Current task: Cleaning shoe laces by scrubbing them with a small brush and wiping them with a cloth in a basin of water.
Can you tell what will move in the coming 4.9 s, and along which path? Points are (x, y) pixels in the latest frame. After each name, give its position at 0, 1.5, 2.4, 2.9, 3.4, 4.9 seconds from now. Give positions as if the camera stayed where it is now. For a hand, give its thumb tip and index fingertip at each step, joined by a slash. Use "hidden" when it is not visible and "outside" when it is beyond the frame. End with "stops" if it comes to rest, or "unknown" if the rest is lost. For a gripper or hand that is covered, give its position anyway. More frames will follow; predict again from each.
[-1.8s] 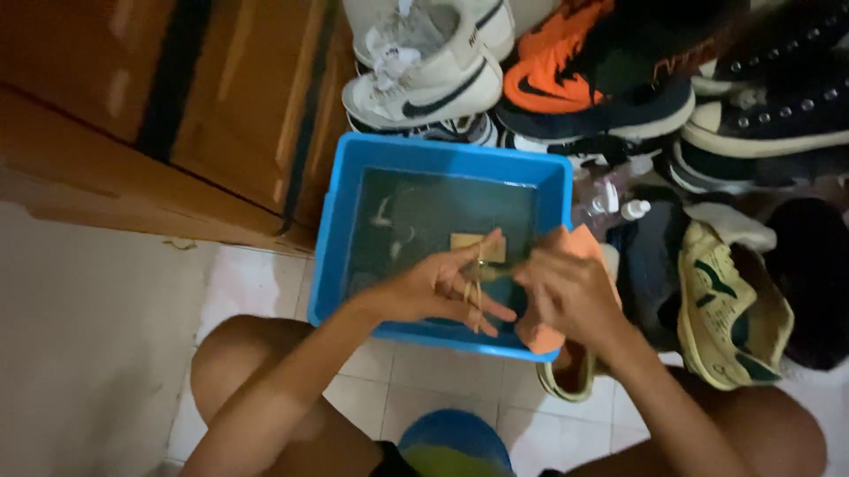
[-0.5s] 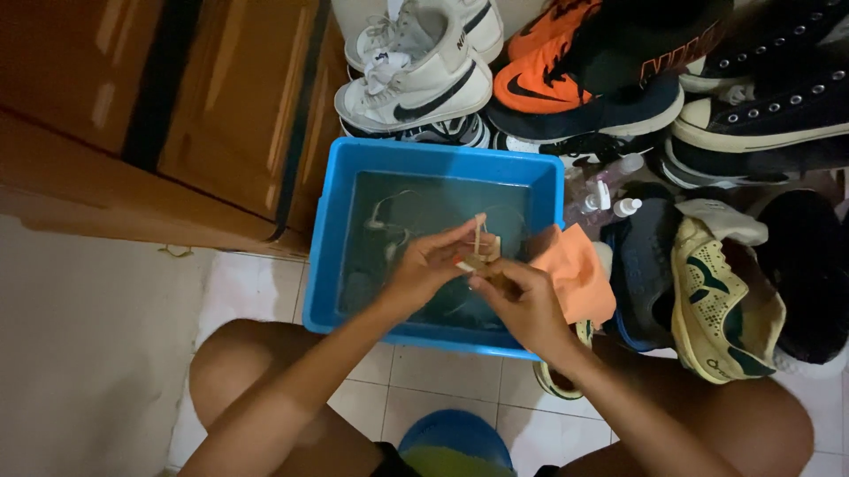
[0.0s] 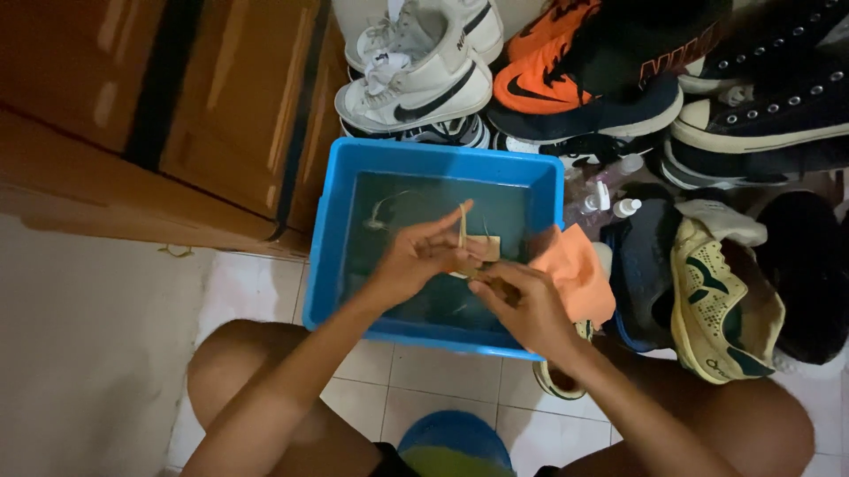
small yellowish toothbrush: (494, 280) (509, 273) (513, 264) (509, 271) stops
cream shoelace: (463, 235) (472, 258) stops
left hand: (465, 255)/(466, 204) (469, 286)/(483, 229) (471, 296)/(485, 233) (469, 297)/(481, 234) (471, 301)/(483, 234) (470, 298)/(480, 228)
right hand: (472, 290)/(480, 286) (516, 273)/(529, 291) (527, 265)/(536, 274) (525, 275)/(528, 283) (529, 274)/(540, 284) (527, 269)/(538, 288)

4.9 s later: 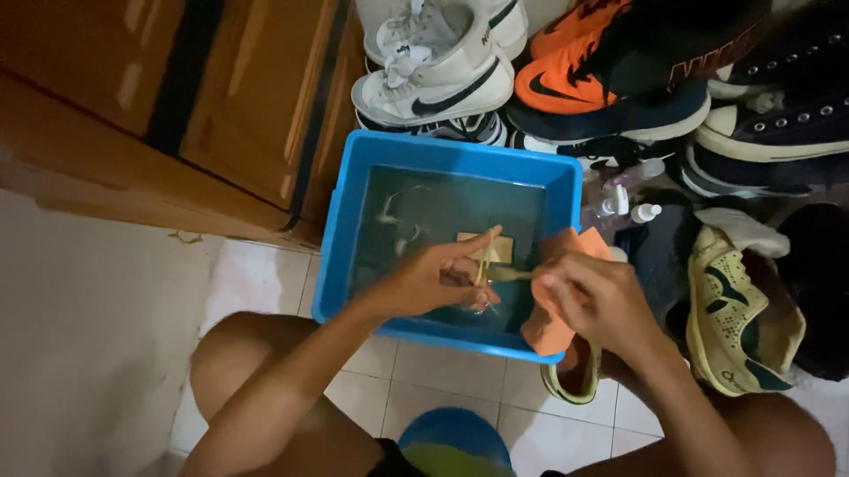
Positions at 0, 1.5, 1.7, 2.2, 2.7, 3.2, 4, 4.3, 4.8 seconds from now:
small yellowish toothbrush: (527, 276) (534, 262) (532, 255) (538, 241) (532, 255) (547, 221) (505, 282) (489, 299) (490, 306)
cream shoelace: (484, 262) (488, 276) (487, 281) (487, 281) (486, 277) (489, 272) (483, 241) (458, 218) (464, 226)
left hand: (483, 300)/(496, 229) (490, 314)/(504, 241) (489, 314)/(504, 244) (486, 321)/(500, 246) (482, 299)/(505, 252) (479, 291)/(506, 242) (485, 263)/(490, 202) (466, 241)/(466, 179) (466, 253)/(475, 191)
right hand: (543, 273)/(554, 293) (547, 263)/(565, 283) (534, 259)/(564, 277) (544, 252)/(571, 274) (539, 257)/(569, 286) (554, 236)/(561, 250) (485, 289)/(489, 289) (493, 301)/(510, 304) (502, 309)/(506, 311)

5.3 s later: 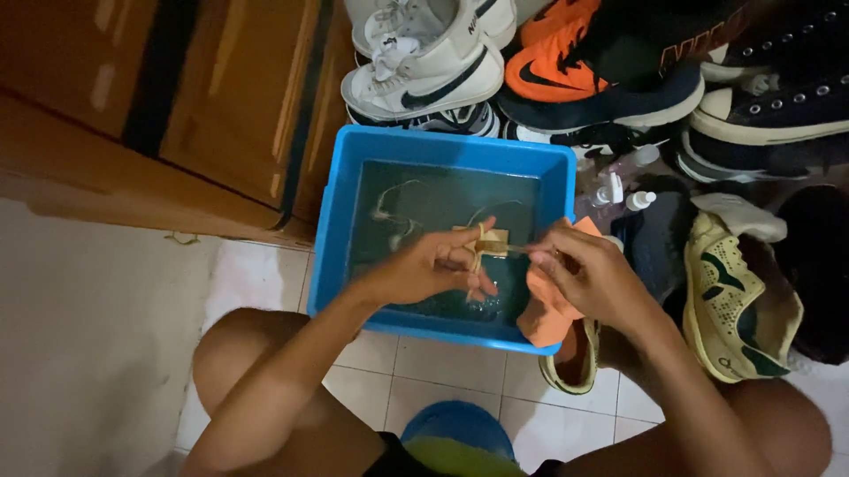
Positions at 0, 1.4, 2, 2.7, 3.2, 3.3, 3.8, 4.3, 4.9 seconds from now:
small yellowish toothbrush: (521, 249) (512, 261) (515, 249) (513, 253) (521, 238) (526, 248) (504, 266) (488, 295) (542, 268)
cream shoelace: (478, 254) (481, 260) (481, 255) (485, 235) (507, 238) (508, 238) (480, 242) (460, 218) (483, 251)
left hand: (477, 283)/(495, 219) (486, 286)/(500, 219) (482, 274)/(486, 272) (463, 254)/(482, 241) (495, 284)/(513, 234) (495, 278)/(504, 222) (485, 260)/(486, 198) (468, 238)/(467, 173) (486, 278)/(500, 222)
right hand: (534, 257)/(540, 268) (515, 269)/(529, 282) (518, 256)/(534, 270) (514, 264)/(529, 277) (506, 254)/(509, 252) (512, 255)/(510, 258) (483, 279)/(488, 280) (498, 298)/(498, 307) (557, 263)/(544, 272)

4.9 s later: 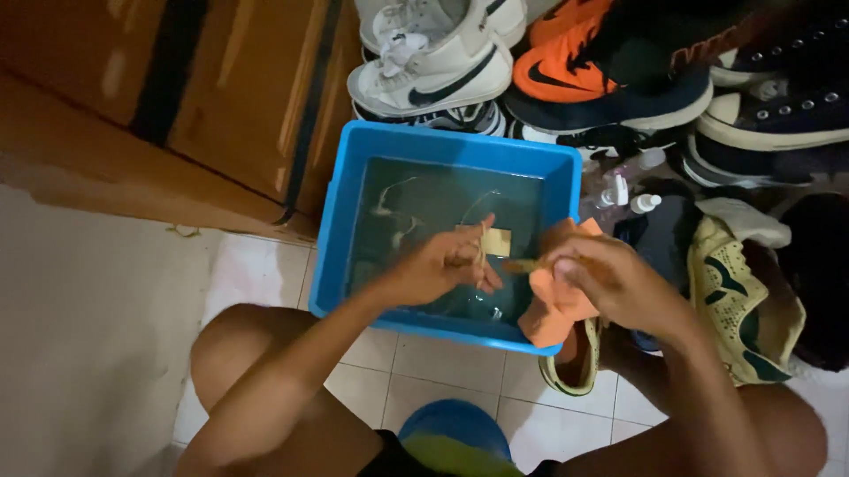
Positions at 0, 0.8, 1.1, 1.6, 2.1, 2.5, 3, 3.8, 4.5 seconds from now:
small yellowish toothbrush: (541, 265) (517, 251) (521, 258) (520, 252) (520, 251) (534, 230) (528, 231) (527, 237) (531, 228)
cream shoelace: (482, 249) (486, 261) (487, 256) (489, 256) (491, 260) (490, 262) (483, 268) stops
left hand: (485, 276)/(499, 220) (489, 285)/(504, 225) (489, 285)/(504, 227) (486, 282)/(506, 224) (485, 290)/(509, 228) (488, 284)/(506, 230) (483, 289)/(502, 229) stops
right hand: (556, 261)/(543, 270) (557, 272)/(534, 250) (538, 238)/(558, 263) (532, 250)/(535, 255) (550, 248)/(537, 255) (544, 226)/(552, 233) (538, 229)/(550, 237) (545, 231)/(539, 238) (543, 228)/(547, 234)

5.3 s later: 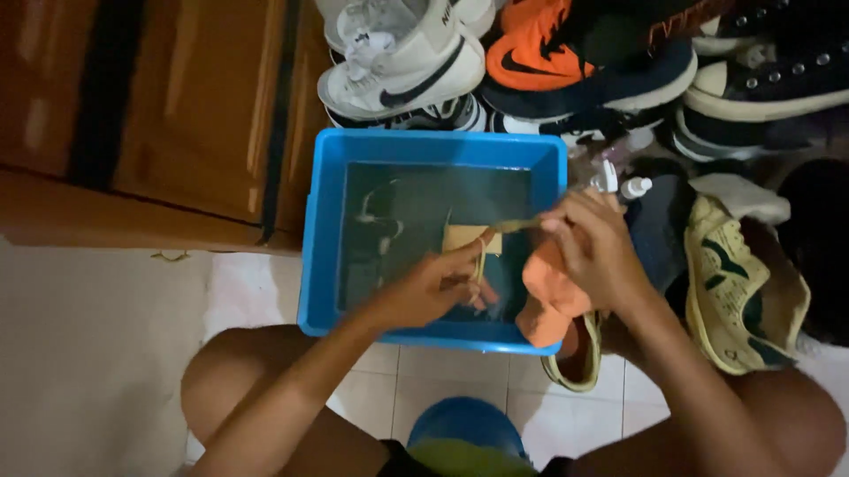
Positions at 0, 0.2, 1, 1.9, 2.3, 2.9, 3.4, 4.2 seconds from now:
small yellowish toothbrush: (532, 223) (530, 217) (506, 245) (520, 240) (512, 262) (499, 281) (481, 280) (508, 249)
cream shoelace: (479, 264) (479, 257) (478, 243) (483, 232) (454, 227) (440, 211) (447, 225) (474, 257)
left hand: (475, 289)/(491, 232) (466, 281)/(490, 238) (458, 259)/(481, 239) (480, 275)/(495, 227) (448, 226)/(464, 204) (454, 242)/(434, 170) (458, 254)/(439, 178) (483, 289)/(480, 211)
right hand: (541, 223)/(542, 226) (539, 221)/(542, 226) (515, 243)/(529, 262) (491, 251)/(493, 246) (481, 261)/(500, 279) (499, 268)/(519, 287) (476, 282)/(489, 286) (512, 244)/(531, 249)

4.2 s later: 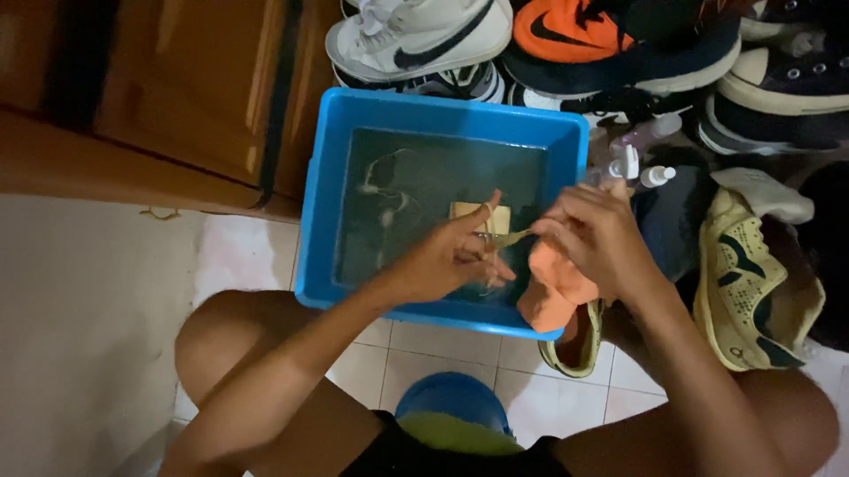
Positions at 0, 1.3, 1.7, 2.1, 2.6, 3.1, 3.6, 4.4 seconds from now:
small yellowish toothbrush: (527, 233) (520, 240) (519, 238) (533, 218) (520, 248) (522, 254) (522, 250) (531, 226)
right hand: (532, 229)/(551, 235) (534, 246)/(533, 232) (534, 229)/(538, 239) (544, 211)/(556, 218) (525, 238)/(544, 244) (525, 244)/(539, 250) (534, 246)/(537, 250) (538, 224)/(550, 228)

